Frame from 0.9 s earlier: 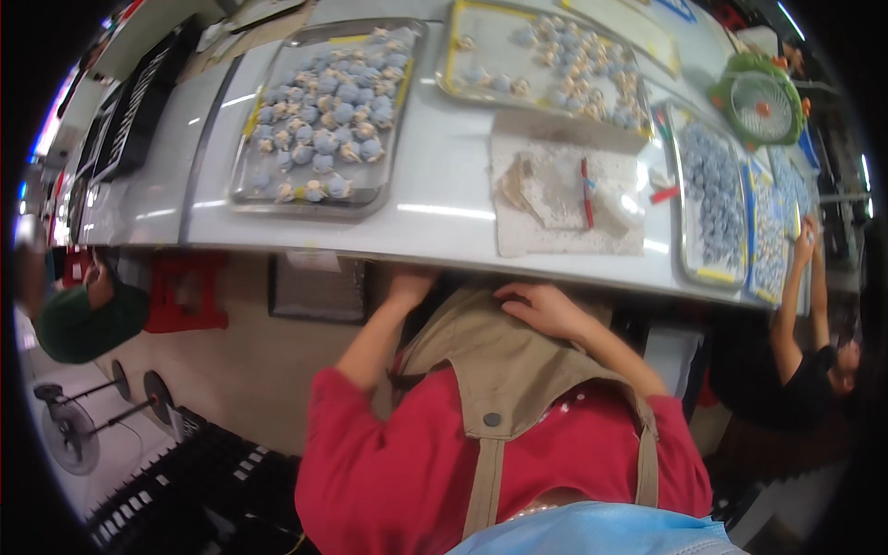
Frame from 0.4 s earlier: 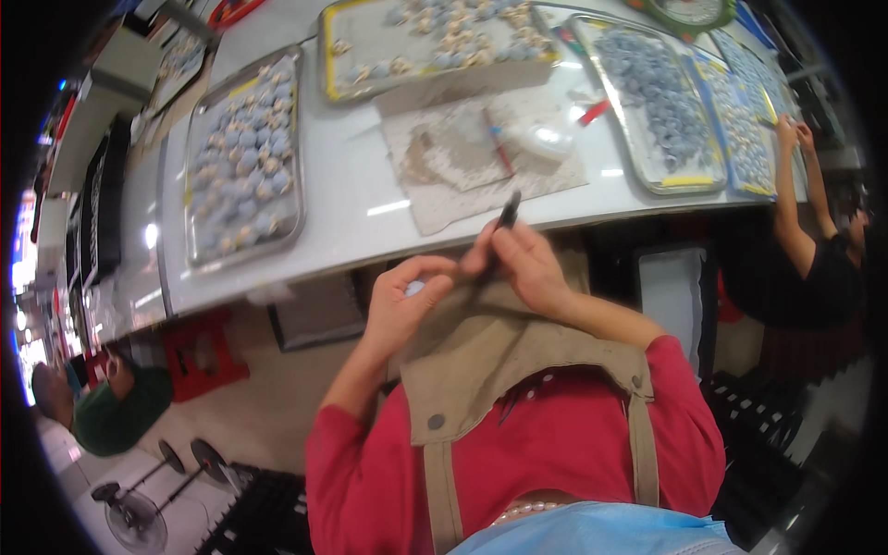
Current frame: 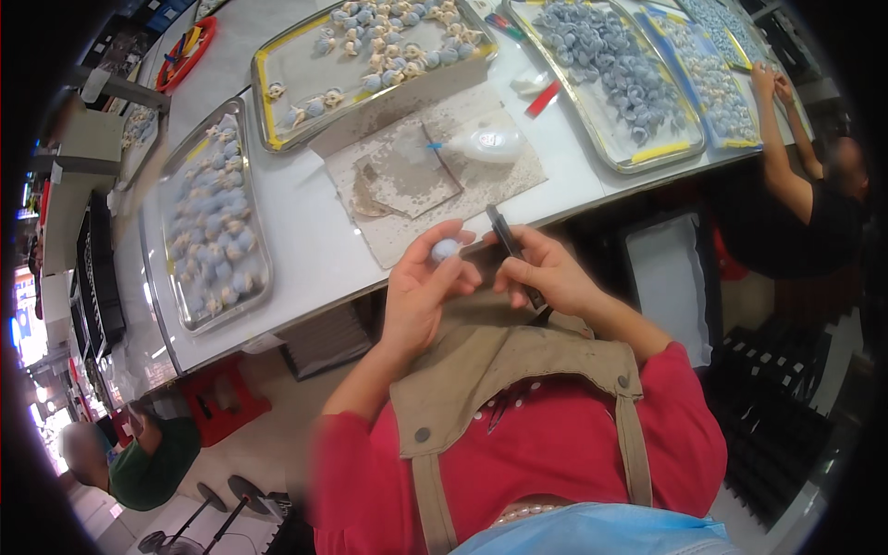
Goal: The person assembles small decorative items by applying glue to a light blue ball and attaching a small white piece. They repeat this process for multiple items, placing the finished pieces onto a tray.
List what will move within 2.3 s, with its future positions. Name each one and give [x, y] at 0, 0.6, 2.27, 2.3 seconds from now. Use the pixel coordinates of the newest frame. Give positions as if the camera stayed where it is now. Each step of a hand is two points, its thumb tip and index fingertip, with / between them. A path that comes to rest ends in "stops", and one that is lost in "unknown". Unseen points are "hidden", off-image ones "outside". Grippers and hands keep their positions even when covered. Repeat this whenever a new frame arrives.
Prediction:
small light blue ball: [445, 251] [446, 254] [459, 276] [459, 277]
left hand: [459, 260]/[456, 223] [458, 268]/[447, 236] [468, 295]/[457, 258] [468, 295]/[457, 259]
right hand: [506, 267]/[485, 240] [511, 266]/[494, 268] [504, 292]/[476, 257] [505, 293]/[476, 258]

